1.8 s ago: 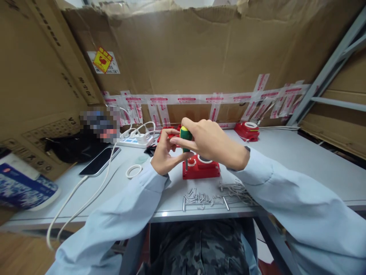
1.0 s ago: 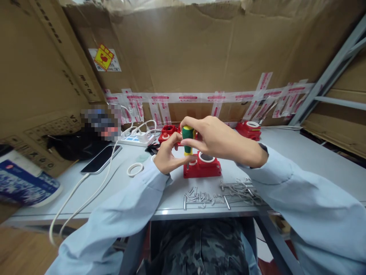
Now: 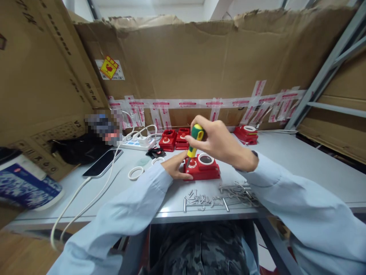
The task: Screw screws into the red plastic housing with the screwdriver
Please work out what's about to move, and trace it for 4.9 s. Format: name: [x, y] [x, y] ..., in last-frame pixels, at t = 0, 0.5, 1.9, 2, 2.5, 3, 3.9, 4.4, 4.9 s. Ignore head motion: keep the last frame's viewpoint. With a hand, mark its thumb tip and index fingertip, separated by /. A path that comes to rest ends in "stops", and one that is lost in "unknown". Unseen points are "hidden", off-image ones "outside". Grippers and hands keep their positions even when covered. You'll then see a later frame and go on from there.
green and yellow screwdriver: [194, 142] [234, 140] [240, 174] [246, 163] [240, 137] [232, 139] [232, 138] [230, 148] [228, 148]
red plastic housing with white ring: [202, 167] [196, 164] [192, 159] [192, 158] [190, 158] [190, 159] [194, 159] stops
metal pin with cord and ring: hidden hidden [233, 180] [239, 174] [220, 148] [217, 155] [223, 165] stops
left hand: [192, 178]/[196, 154] [181, 169]/[190, 153] [200, 175]/[204, 168] [200, 174]/[204, 168] [210, 172]/[213, 151] [216, 187]/[221, 184] [200, 165]/[194, 152] [202, 169]/[201, 160] [201, 169]/[201, 151]
right hand: [188, 136]/[193, 131] [230, 128]/[235, 130] [239, 177]/[237, 181] [242, 168]/[239, 170] [229, 139]/[228, 140] [223, 142]/[222, 142] [222, 138]/[216, 134] [241, 126]/[238, 134] [239, 128]/[238, 136]

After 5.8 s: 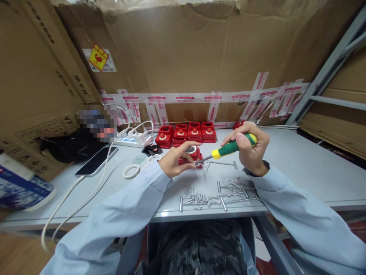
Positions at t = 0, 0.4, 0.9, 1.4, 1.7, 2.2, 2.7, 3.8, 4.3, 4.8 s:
green and yellow screwdriver: [226, 149] [224, 149] [230, 139] [234, 139] [233, 139] [233, 139] [227, 148] [222, 153] stops
red plastic housing with white ring: [189, 157] [189, 157] [189, 156] [185, 151] [183, 144] [183, 144] [185, 152] [185, 155] stops
left hand: [197, 168]/[200, 145] [195, 165]/[201, 145] [195, 164]/[195, 137] [187, 162]/[185, 139] [186, 156]/[180, 133] [186, 156]/[180, 133] [187, 161]/[182, 142] [188, 164]/[198, 159] stops
right hand: [235, 134]/[234, 142] [232, 134]/[231, 142] [231, 137]/[231, 139] [235, 134]/[235, 138] [234, 134]/[234, 138] [234, 134]/[234, 138] [230, 148]/[232, 145] [223, 153]/[228, 153] [222, 150]/[229, 153] [221, 143]/[232, 151]

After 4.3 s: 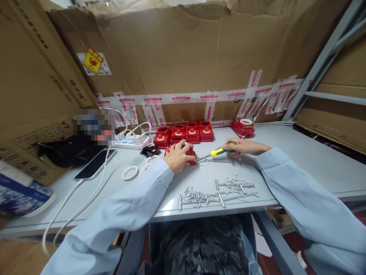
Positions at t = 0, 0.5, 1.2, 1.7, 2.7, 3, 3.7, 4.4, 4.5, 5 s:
green and yellow screwdriver: [219, 151] [219, 151] [226, 139] [225, 149] [230, 149] stops
red plastic housing with white ring: [182, 155] [182, 155] [182, 155] [182, 155] [185, 154] [187, 155] [190, 155] [196, 157] stops
metal pin with cord and ring: [220, 161] [220, 161] [220, 161] [220, 161] [212, 161] [205, 161] [205, 158] hidden hidden hidden
left hand: [188, 163]/[196, 161] [188, 163]/[196, 161] [188, 163]/[196, 161] [187, 162]/[197, 156] [186, 163]/[188, 140] [188, 165]/[190, 142] [192, 166]/[195, 143] [198, 169]/[198, 146] stops
right hand: [220, 148]/[227, 151] [219, 142]/[229, 149] [227, 132]/[233, 137] [228, 153]/[229, 147] [220, 166]/[217, 163] [209, 167]/[205, 162] [205, 164]/[205, 156] [211, 165]/[195, 146] [212, 165]/[196, 146] [214, 170]/[196, 146]

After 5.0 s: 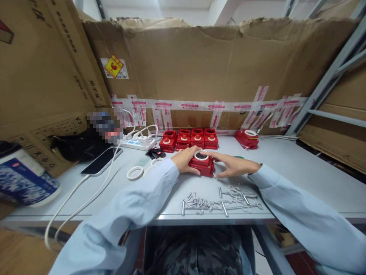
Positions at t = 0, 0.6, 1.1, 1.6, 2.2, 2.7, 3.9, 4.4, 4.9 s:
green and yellow screwdriver: [237, 157] [237, 157] [237, 157] [237, 157] [237, 157] [237, 157] [234, 155] [205, 126] [185, 146]
red plastic housing with white ring: [201, 163] [202, 163] [204, 165] [203, 164] [202, 164] [201, 164] [213, 169] [204, 163] [203, 162]
left hand: [201, 175]/[202, 152] [202, 175]/[205, 151] [204, 177]/[208, 151] [203, 175]/[206, 150] [201, 176]/[205, 150] [201, 175]/[204, 149] [224, 156]/[227, 155] [196, 132]/[200, 127] [184, 152]/[187, 146]
right hand: [217, 178]/[201, 153] [214, 174]/[202, 154] [217, 177]/[204, 156] [212, 181]/[204, 155] [214, 179]/[203, 155] [213, 177]/[204, 159] [217, 180]/[207, 156] [217, 176]/[209, 160] [215, 178]/[207, 157]

